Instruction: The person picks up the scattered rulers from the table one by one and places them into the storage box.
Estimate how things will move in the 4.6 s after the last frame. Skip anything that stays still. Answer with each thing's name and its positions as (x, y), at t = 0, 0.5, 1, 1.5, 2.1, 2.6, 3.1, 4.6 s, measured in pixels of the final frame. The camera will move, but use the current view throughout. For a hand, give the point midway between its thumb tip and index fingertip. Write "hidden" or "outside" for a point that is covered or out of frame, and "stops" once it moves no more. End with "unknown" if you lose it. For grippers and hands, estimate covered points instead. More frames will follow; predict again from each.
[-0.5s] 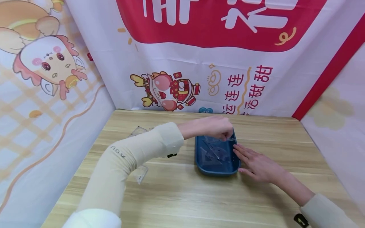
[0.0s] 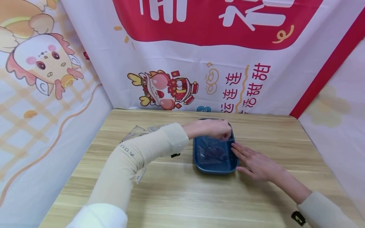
left hand: (221, 139) (219, 136) (208, 135) (194, 139) (170, 150) (158, 160) (146, 166) (138, 168)

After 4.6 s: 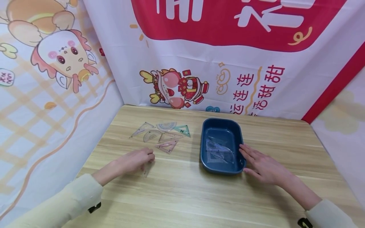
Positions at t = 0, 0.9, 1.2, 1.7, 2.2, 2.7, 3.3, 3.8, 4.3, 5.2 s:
clear triangle ruler: (147, 168) (150, 168) (154, 166) (162, 162) (172, 158) (181, 155) (194, 154) (203, 152) (213, 152) (227, 156)
left hand: (147, 164) (147, 163) (150, 162) (158, 159) (167, 156) (176, 153) (189, 149) (196, 146) (206, 145) (222, 151)

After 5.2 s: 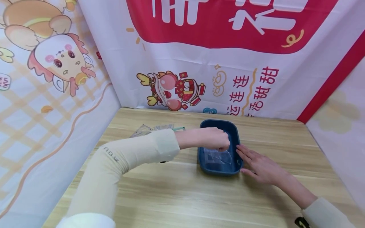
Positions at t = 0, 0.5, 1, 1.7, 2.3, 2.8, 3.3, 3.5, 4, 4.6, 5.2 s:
left hand: (219, 151) (220, 151) (213, 149) (191, 146) (173, 148) (165, 151) (164, 152) (165, 151) (165, 151) (164, 146) (164, 143)

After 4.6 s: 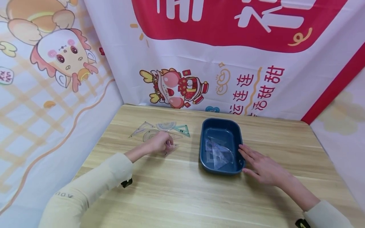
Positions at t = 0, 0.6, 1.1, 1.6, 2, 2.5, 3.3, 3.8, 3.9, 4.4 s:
pink triangle ruler: (171, 148) (171, 146) (176, 144) (181, 144) (186, 141) (195, 139) (208, 138) (219, 142) (220, 143) (221, 151)
left hand: (166, 144) (166, 141) (171, 141) (177, 140) (183, 138) (191, 136) (205, 135) (215, 139) (217, 140) (222, 144)

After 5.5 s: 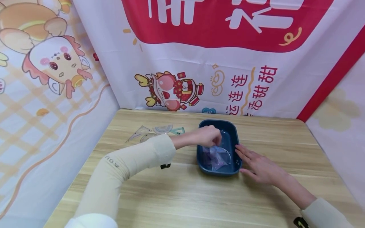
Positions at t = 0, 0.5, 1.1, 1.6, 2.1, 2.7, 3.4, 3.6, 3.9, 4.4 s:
pale orange triangle ruler: hidden hidden (169, 139) (169, 139) (169, 138) (169, 139) (169, 137) (171, 136) (175, 134) (184, 133)
left hand: (214, 145) (201, 138) (180, 134) (168, 136) (165, 139) (164, 140) (163, 138) (164, 135) (168, 133) (177, 133)

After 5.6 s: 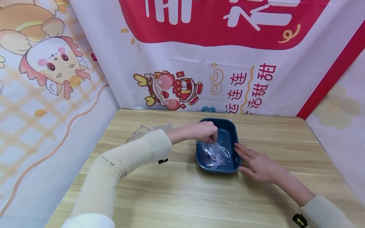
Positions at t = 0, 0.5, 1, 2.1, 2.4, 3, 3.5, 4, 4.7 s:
pale orange triangle ruler: (218, 147) (219, 156) stops
left hand: (211, 141) (217, 150) (218, 148) (194, 129) (187, 128) (181, 130) stops

